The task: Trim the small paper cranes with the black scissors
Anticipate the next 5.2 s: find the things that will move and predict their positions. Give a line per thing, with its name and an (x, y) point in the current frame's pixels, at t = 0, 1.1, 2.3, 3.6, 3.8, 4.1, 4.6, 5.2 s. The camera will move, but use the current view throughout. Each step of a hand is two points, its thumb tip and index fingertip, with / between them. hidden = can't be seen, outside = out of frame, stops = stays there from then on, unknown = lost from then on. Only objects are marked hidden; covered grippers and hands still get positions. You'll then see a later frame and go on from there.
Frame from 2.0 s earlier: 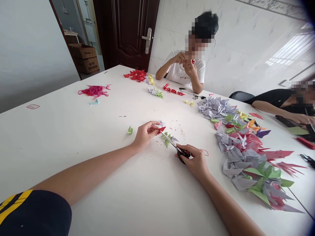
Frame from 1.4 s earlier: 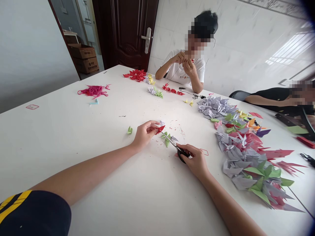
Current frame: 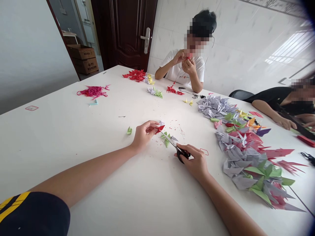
black-handled scissors: (176, 147) (175, 147) (176, 147) (175, 147) (176, 147) (176, 148) (176, 147) (181, 143)

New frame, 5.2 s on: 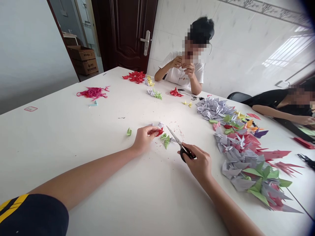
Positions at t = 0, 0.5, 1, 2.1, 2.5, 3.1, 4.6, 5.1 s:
black-handled scissors: (181, 145) (175, 148) stops
small red paper crane: (159, 132) (158, 131) (161, 132) (163, 133) (163, 134) (163, 134) (166, 137) (163, 133)
left hand: (160, 132)/(161, 131) (159, 131)/(161, 130) (158, 132)/(162, 128) (160, 134)/(163, 129) (161, 136)/(164, 129) (162, 136)/(164, 129) (165, 139)/(165, 130) (162, 134)/(161, 128)
right hand: (185, 151)/(181, 146) (178, 154)/(176, 148) (179, 155)/(175, 149) (176, 155)/(174, 150) (176, 156)/(174, 151) (176, 157)/(174, 151) (170, 158)/(173, 153) (172, 156)/(174, 149)

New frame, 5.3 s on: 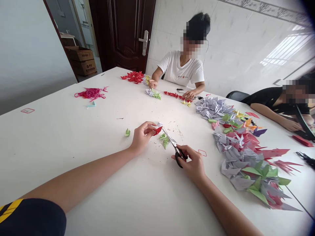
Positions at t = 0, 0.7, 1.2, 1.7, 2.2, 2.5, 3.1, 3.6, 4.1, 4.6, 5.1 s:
black-handled scissors: (175, 147) (174, 150) (174, 150) (174, 149) (178, 146) (179, 144) (179, 143) (179, 143) (184, 141) (186, 141) (192, 140)
small red paper crane: (157, 130) (157, 131) (157, 131) (157, 130) (157, 130) (157, 130) (157, 128) (158, 112) (168, 102) stops
left hand: (158, 130)/(157, 127) (158, 130)/(156, 127) (157, 131)/(156, 132) (157, 131)/(157, 133) (157, 131)/(156, 131) (156, 131)/(159, 130) (155, 130)/(159, 129) (161, 113)/(160, 110) (160, 121)/(163, 117) (169, 138)/(170, 139) (170, 150)/(167, 146)
right hand: (176, 155)/(176, 149) (179, 157)/(173, 150) (179, 158)/(174, 151) (180, 156)/(174, 150) (182, 153)/(178, 148) (180, 150)/(181, 146) (177, 150)/(180, 145) (177, 148)/(179, 144) (181, 146)/(183, 142) (183, 145)/(184, 141) (187, 143)/(188, 141)

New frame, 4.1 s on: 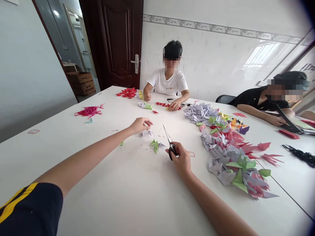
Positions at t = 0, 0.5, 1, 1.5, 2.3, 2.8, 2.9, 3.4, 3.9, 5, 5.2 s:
black-handled scissors: (171, 145) (173, 145) (178, 143) (171, 146) (166, 149) (165, 150) (165, 150) (164, 150) (163, 152) stops
small green paper crane: (156, 147) (156, 147) (157, 149) (152, 144) (151, 142) (147, 140) stops
left hand: (150, 130)/(152, 126) (158, 143)/(159, 145) (160, 154)/(158, 151) (156, 144)/(153, 146) (152, 144)/(147, 144) (148, 140)/(145, 140) (149, 140)/(146, 140) (148, 139)/(149, 139) (146, 139)/(148, 141) (144, 139)/(145, 141) (146, 137)/(148, 139)
right hand: (169, 149)/(170, 146) (170, 148)/(172, 144) (173, 146)/(175, 144) (168, 150)/(170, 147) (168, 155)/(166, 149) (168, 156)/(165, 150) (168, 156)/(165, 151) (168, 156)/(164, 151) stops

